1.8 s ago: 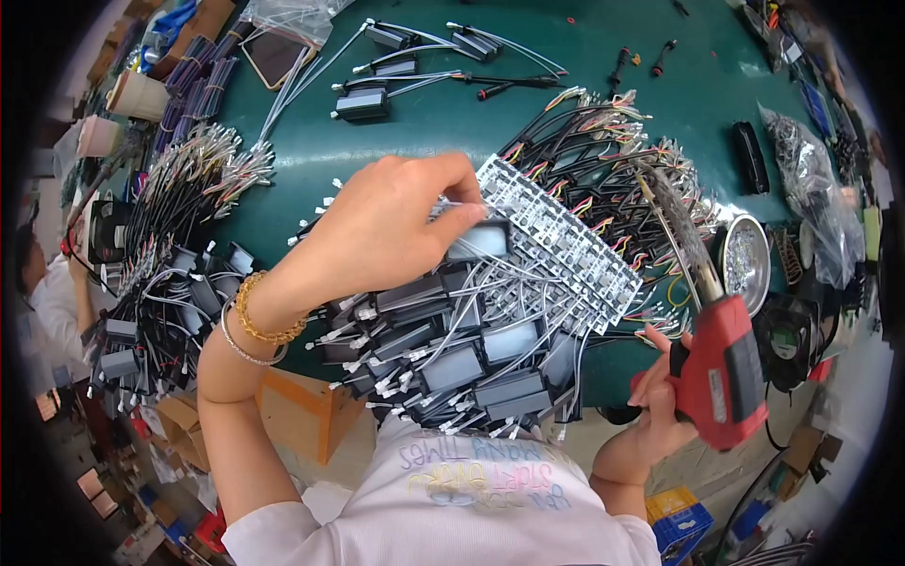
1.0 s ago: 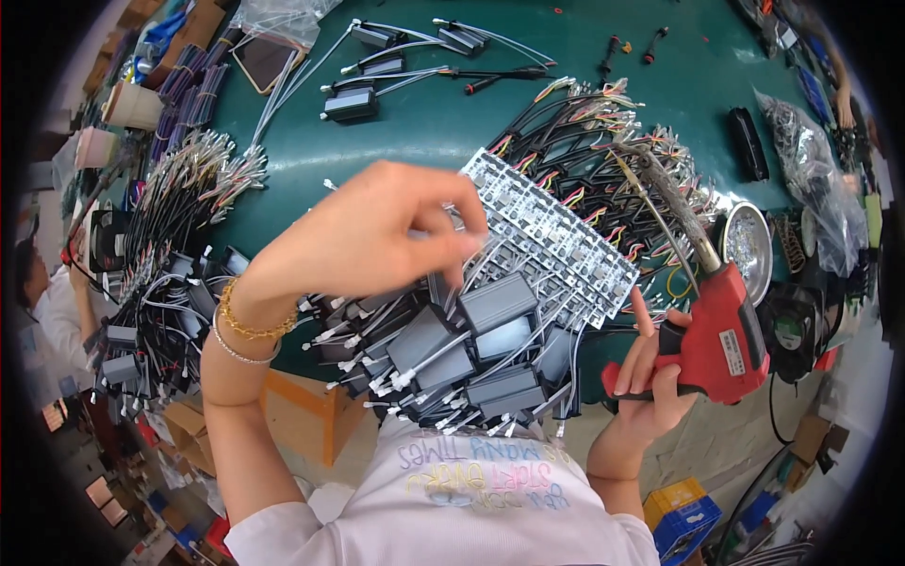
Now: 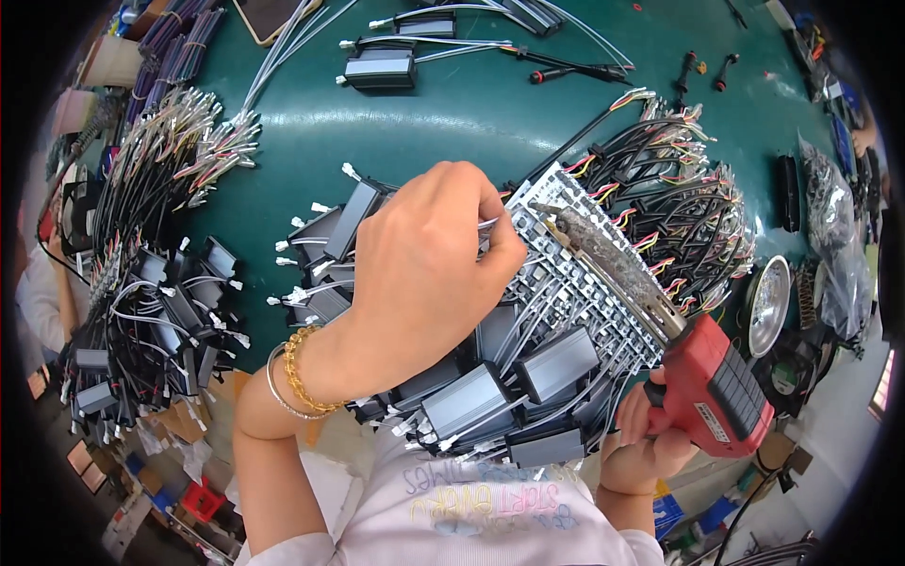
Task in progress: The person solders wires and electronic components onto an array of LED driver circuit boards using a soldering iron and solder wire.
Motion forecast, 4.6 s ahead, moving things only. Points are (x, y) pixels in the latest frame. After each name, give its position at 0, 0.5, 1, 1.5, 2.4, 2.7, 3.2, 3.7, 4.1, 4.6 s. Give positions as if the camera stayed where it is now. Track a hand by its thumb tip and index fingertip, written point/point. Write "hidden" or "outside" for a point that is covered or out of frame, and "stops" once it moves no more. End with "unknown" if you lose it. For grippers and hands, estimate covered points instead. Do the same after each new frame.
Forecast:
red soldering gun: (707, 379) (702, 388) (690, 393) (703, 394) (699, 383) (712, 392) (713, 391) (723, 416) (726, 405) (724, 406)
gray housing with wires: (355, 218) (358, 218) (357, 218) (358, 218) (361, 221) (362, 222) (360, 218) (354, 181) stops
gray housing with wires: (379, 71) (379, 71) (379, 71) (379, 71) (379, 71) (379, 71) (379, 71) (388, 86) (396, 102) (392, 105)
left hand: (494, 221)/(480, 214) (497, 224)/(482, 217) (495, 221)/(479, 219) (497, 220)/(484, 216) (492, 227)/(484, 217) (501, 229)/(487, 222) (500, 226)/(483, 221) (446, 40)/(458, 24) outside (492, 108)/(484, 90)
right hand: (678, 444)/(657, 356) (653, 450)/(649, 372) (633, 435)/(623, 404) (646, 457)/(663, 363) (656, 426)/(664, 364) (658, 447)/(672, 362) (670, 449)/(666, 355) (683, 460)/(687, 383) (691, 449)/(689, 375) (690, 450)/(689, 377)

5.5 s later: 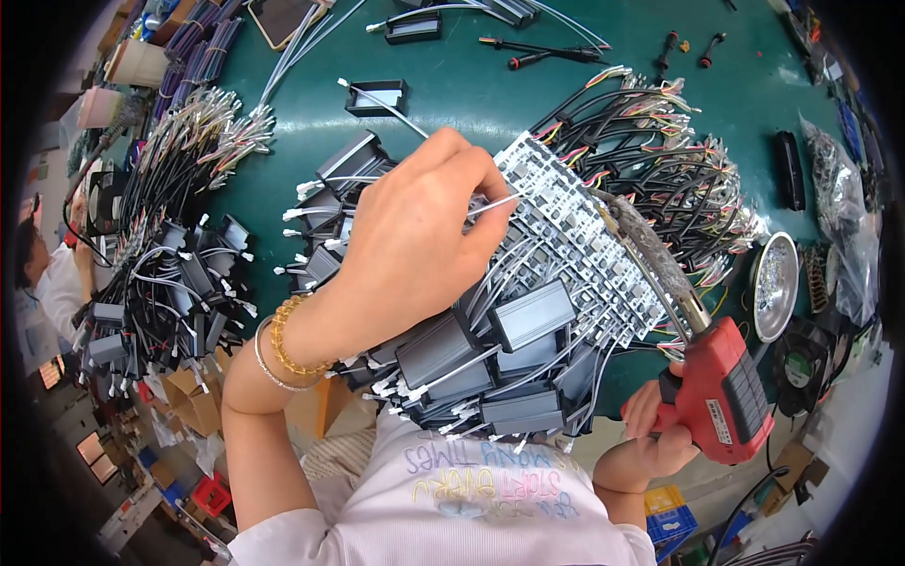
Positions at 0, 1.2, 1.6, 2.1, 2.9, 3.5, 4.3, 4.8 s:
red soldering gun: (720, 382) (706, 385) (715, 375) (701, 366) (706, 375) (730, 380) (727, 396) (716, 402)
left hand: (489, 208)/(480, 197) (494, 214)/(482, 205) (499, 210)/(491, 202) (498, 209)/(484, 205) (496, 209)/(483, 205) outside (530, 216)/(514, 207) (519, 236)/(511, 224)
right hand: (682, 443)/(680, 349) (665, 444)/(668, 350) (676, 439)/(669, 343) (659, 434)/(649, 357) (666, 438)/(663, 343) (697, 433)/(689, 352) (694, 445)/(686, 366) (688, 451)/(659, 396)

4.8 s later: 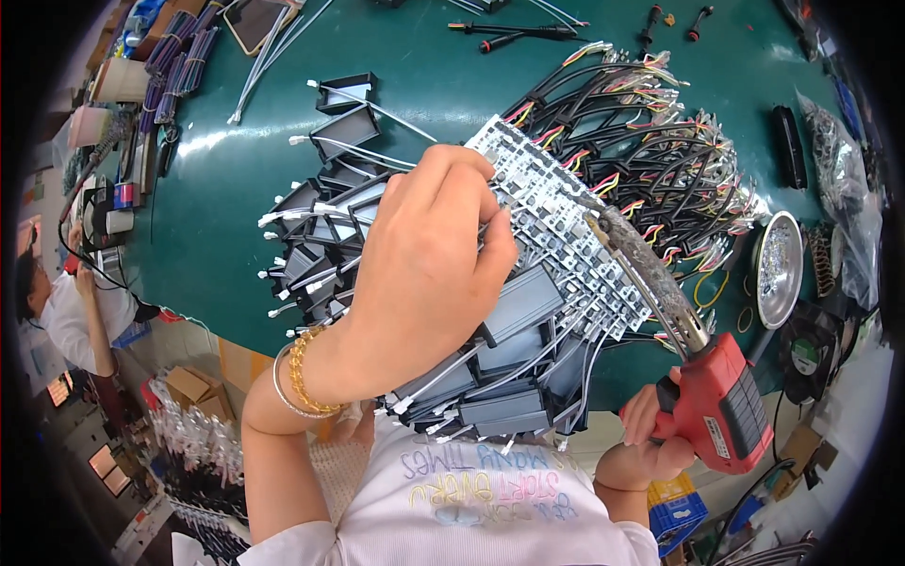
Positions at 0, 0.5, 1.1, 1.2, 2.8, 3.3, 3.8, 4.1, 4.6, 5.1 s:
red soldering gun: (718, 396) (711, 390) (714, 397) (713, 396) (702, 394) (708, 395) (700, 389) (712, 394) (726, 390) (737, 408)
gray housing with wires: outside outside outside outside outside outside outside outside outside (381, 26)
left hand: (496, 225)/(485, 213) (493, 231)/(485, 226) stops
right hand: (688, 450)/(658, 390) (676, 457)/(662, 364) (675, 463)/(663, 367) (671, 470)/(663, 358) (660, 454)/(659, 357) (667, 456)/(663, 359) (656, 446)/(655, 371) (665, 457)/(666, 363) (683, 446)/(684, 356) (702, 454)/(702, 370)

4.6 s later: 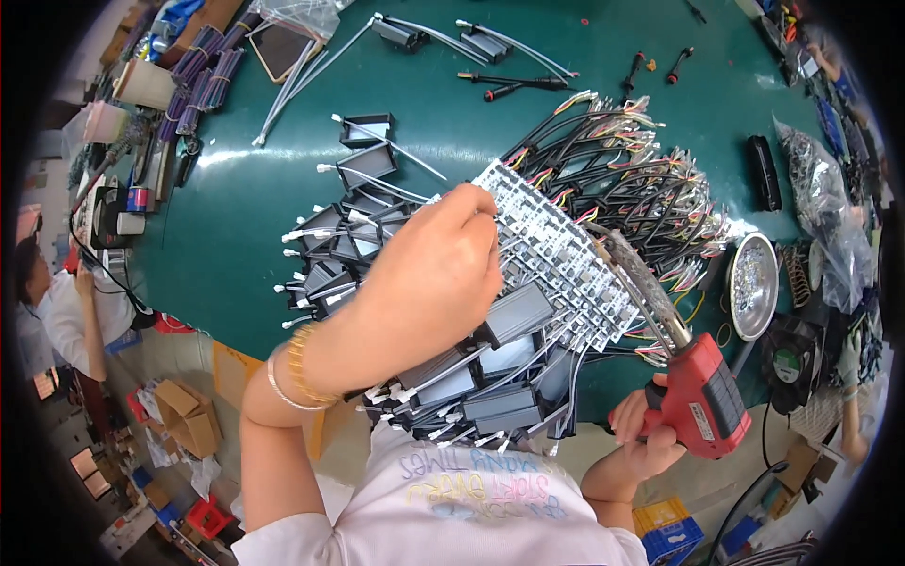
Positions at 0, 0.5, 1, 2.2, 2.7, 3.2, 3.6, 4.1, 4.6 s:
red soldering gun: (703, 392) (716, 408) (718, 401) (713, 403) (697, 408) (690, 406) (692, 422) (678, 434) (684, 437)
gray housing with wires: (393, 33) (382, 36) (372, 40) hidden hidden hidden hidden hidden hidden
gray housing with wires: (413, 38) (404, 72) (397, 101) hidden (400, 105) stops
left hand: (485, 248)/(474, 242) (443, 54)/(445, 43) outside (458, 119)/(438, 112) (495, 256)/(489, 252) (499, 261)/(494, 258) (509, 271)/(507, 266) stops
right hand: (666, 442)/(664, 366) (685, 452)/(681, 378) (687, 444)/(683, 372) (680, 449)/(676, 373) (673, 464)/(658, 373) (663, 474)/(645, 377) (651, 490)/(640, 413) (624, 476)/(625, 438) (645, 453)/(623, 447)

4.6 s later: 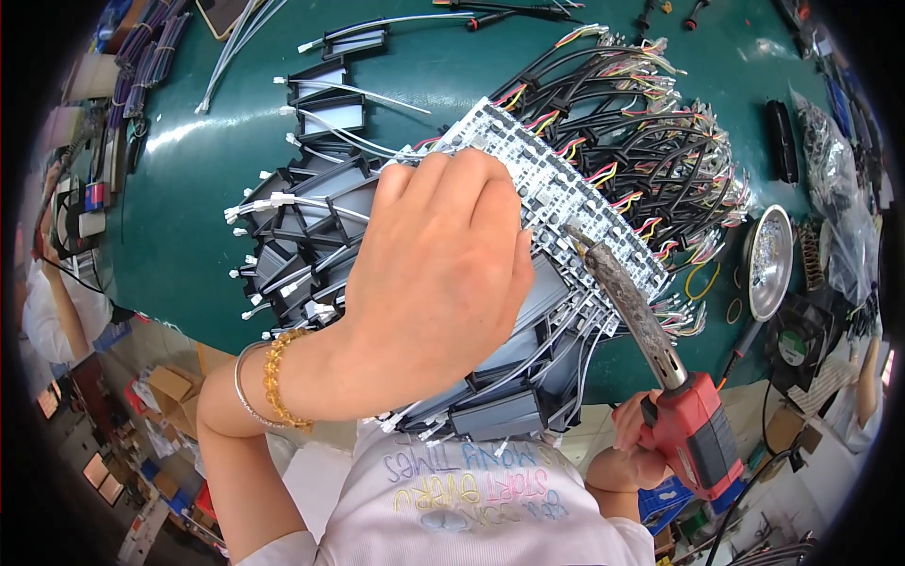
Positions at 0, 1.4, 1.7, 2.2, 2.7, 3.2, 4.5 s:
red soldering gun: (693, 430) (691, 421) (704, 418) (709, 427) (714, 426) (706, 430) (697, 428)
gray housing with wires: (355, 40) (355, 40) (355, 40) (356, 17) (377, 96) (416, 229) (417, 233)
right hand: (654, 450)/(627, 433) (650, 441)/(625, 429) (673, 461)/(667, 372) (673, 469)/(681, 380) (680, 467)/(676, 378) (674, 473)/(644, 431) (662, 482)/(659, 381)

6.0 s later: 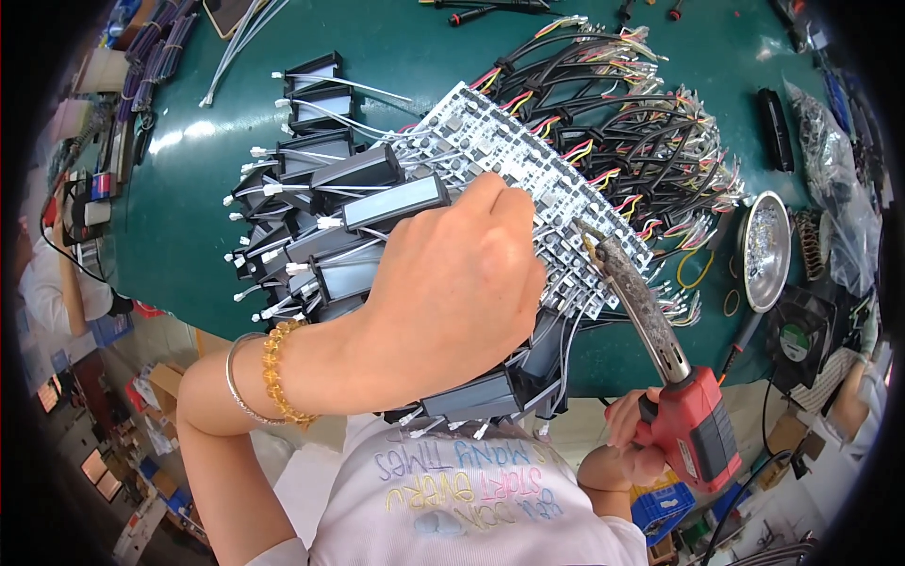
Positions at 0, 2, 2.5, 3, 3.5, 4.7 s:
red soldering gun: (694, 424) (703, 443) (687, 436) (683, 450) (703, 443) (693, 443)
gray housing with wires: hidden (441, 151) (423, 152) (414, 152) (422, 154) (423, 155)
left hand: (511, 249)/(501, 251) (522, 274)/(524, 275) (521, 276)/(527, 279) (522, 277)/(532, 278) (535, 279)/(533, 282) (532, 278)/(534, 279)
right hand: (663, 461)/(638, 414) (658, 492)/(651, 401) (652, 479)/(617, 446) (633, 447)/(626, 448) (662, 501)/(657, 396) (656, 482)/(651, 400)

